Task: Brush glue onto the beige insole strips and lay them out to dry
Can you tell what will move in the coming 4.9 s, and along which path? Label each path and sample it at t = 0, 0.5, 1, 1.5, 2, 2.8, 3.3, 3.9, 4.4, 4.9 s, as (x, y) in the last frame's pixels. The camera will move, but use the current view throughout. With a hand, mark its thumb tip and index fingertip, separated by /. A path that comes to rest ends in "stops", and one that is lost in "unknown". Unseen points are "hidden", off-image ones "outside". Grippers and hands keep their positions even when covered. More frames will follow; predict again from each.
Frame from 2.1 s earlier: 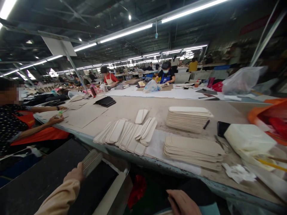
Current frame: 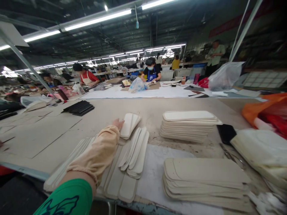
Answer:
stack of beige insole strips: (205, 184) (205, 184) (205, 184) (205, 184) (205, 184) (205, 184) (201, 183) (198, 183) (200, 185) (200, 185)
beige insole strip: (205, 170) (205, 170) (205, 170) (205, 170) (205, 170) (205, 170) (200, 172) (198, 174) stops
left hand: (127, 121)/(123, 120) (116, 174)/(118, 168) outside (156, 202)/(155, 201) (156, 200)/(154, 202) (160, 161)/(157, 155) (172, 160)/(171, 160) (174, 181)/(165, 157) (177, 184)/(170, 160) (180, 184)/(170, 159)

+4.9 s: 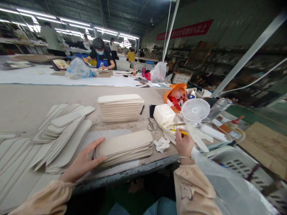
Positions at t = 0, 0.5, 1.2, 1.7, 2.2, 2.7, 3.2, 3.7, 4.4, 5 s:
yellow-handled glue brush: (179, 131) (181, 131) (180, 134) (155, 134) (126, 137) (119, 140) (136, 136) (157, 133) (124, 144) (158, 135)
left hand: (106, 156)/(103, 140) (106, 155)/(104, 139) (106, 156)/(104, 139) (106, 159)/(101, 135) (106, 160)/(102, 134) (106, 160)/(101, 134) (106, 159)/(101, 134) (105, 158)/(101, 134) (105, 160)/(104, 138) (105, 159)/(103, 137)
right hand: (178, 130)/(177, 131) (179, 129)/(178, 129) (181, 133)/(181, 133) (159, 130)/(157, 132) (127, 132)/(128, 133) (118, 136)/(119, 138) (136, 132)/(136, 134) (157, 128)/(157, 134) (124, 139)/(125, 142) (156, 131)/(155, 134)

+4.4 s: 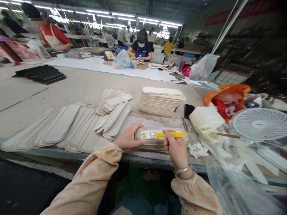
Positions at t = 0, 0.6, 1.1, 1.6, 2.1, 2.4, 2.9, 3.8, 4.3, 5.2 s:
yellow-handled glue brush: (163, 135) (201, 138) (212, 140) (207, 139) (164, 135) (160, 135) (186, 134) (196, 134) (202, 134) (205, 128)
white insole strip: hidden hidden hidden hidden hidden hidden hidden (113, 116) (111, 118) (152, 130)
left hand: (144, 143)/(144, 124) (144, 142)/(143, 123) (143, 141)/(142, 122) (143, 142)/(143, 124) (143, 143)/(142, 120) (144, 143)/(143, 123) (144, 142)/(143, 125) (117, 124)/(116, 117) (98, 130)/(100, 127) (139, 122)/(137, 121)
right hand: (166, 131)/(163, 133) (201, 134)/(196, 137) (215, 136)/(211, 139) (212, 134)/(208, 136) (170, 132)/(166, 133) (164, 131)/(161, 133) (188, 131)/(186, 132) unknown

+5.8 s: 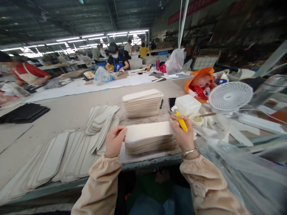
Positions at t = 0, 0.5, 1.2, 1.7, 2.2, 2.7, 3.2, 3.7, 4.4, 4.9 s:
yellow-handled glue brush: (180, 121) (171, 118) (169, 120) (169, 120) (168, 120) (148, 131) (167, 127) (175, 125) (191, 119) (184, 122)
white insole strip: (149, 130) (147, 133) (147, 135) (147, 134) (146, 134) (147, 135) (145, 135) (148, 134) (160, 140) (168, 154)
beige insole strip: (150, 135) (150, 135) (150, 135) (150, 135) (150, 135) (150, 135) (150, 135) (148, 136) (162, 141) (170, 155)
left hand: (127, 129)/(127, 132) (126, 135)/(126, 139) (127, 136)/(127, 138) (127, 139)/(126, 136) (127, 140)/(127, 137) (129, 139)/(127, 137) (129, 138)/(127, 137) (129, 137)/(127, 136) (141, 153)/(146, 142) (167, 170)/(172, 172)
right hand: (173, 122)/(179, 118) (164, 122)/(169, 117) (163, 124)/(166, 119) (164, 124)/(166, 119) (163, 124)/(165, 119) (146, 141)/(146, 137) (163, 133)/(163, 129) (169, 130)/(172, 125) (180, 121)/(190, 118) (180, 122)/(187, 121)

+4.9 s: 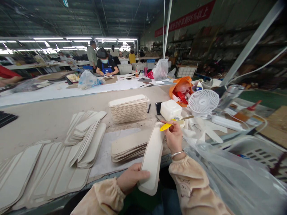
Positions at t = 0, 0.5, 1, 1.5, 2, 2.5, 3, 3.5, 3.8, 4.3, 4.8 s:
yellow-handled glue brush: (167, 125) (168, 125) (166, 127) (167, 126) (166, 127) (166, 128) (165, 128) (163, 129) (160, 131) (159, 133) (158, 133)
white insole strip: (152, 158) (150, 151) (149, 150) (153, 151) (152, 153) (152, 154) (153, 154) (152, 156) stops
beige insole strip: (152, 159) (150, 152) (150, 151) (153, 152) (152, 155) (151, 155) (152, 156) (152, 157) (151, 157) stops
left hand: (152, 174)/(157, 176) (149, 168)/(148, 165) (148, 169)/(150, 162) (150, 172)/(154, 169) (148, 176)/(154, 170) (146, 176)/(154, 170) (151, 170)/(154, 169) (151, 172)/(153, 173) (151, 174)/(154, 172) stops
right hand: (163, 126)/(169, 125) (160, 127)/(168, 126) (157, 128)/(165, 128) (159, 127)/(167, 127) (159, 129)/(165, 128) (159, 130)/(165, 128) (158, 130)/(165, 129) (157, 131)/(163, 130) (154, 132)/(159, 132) (152, 134)/(158, 133) (152, 134)/(157, 133)

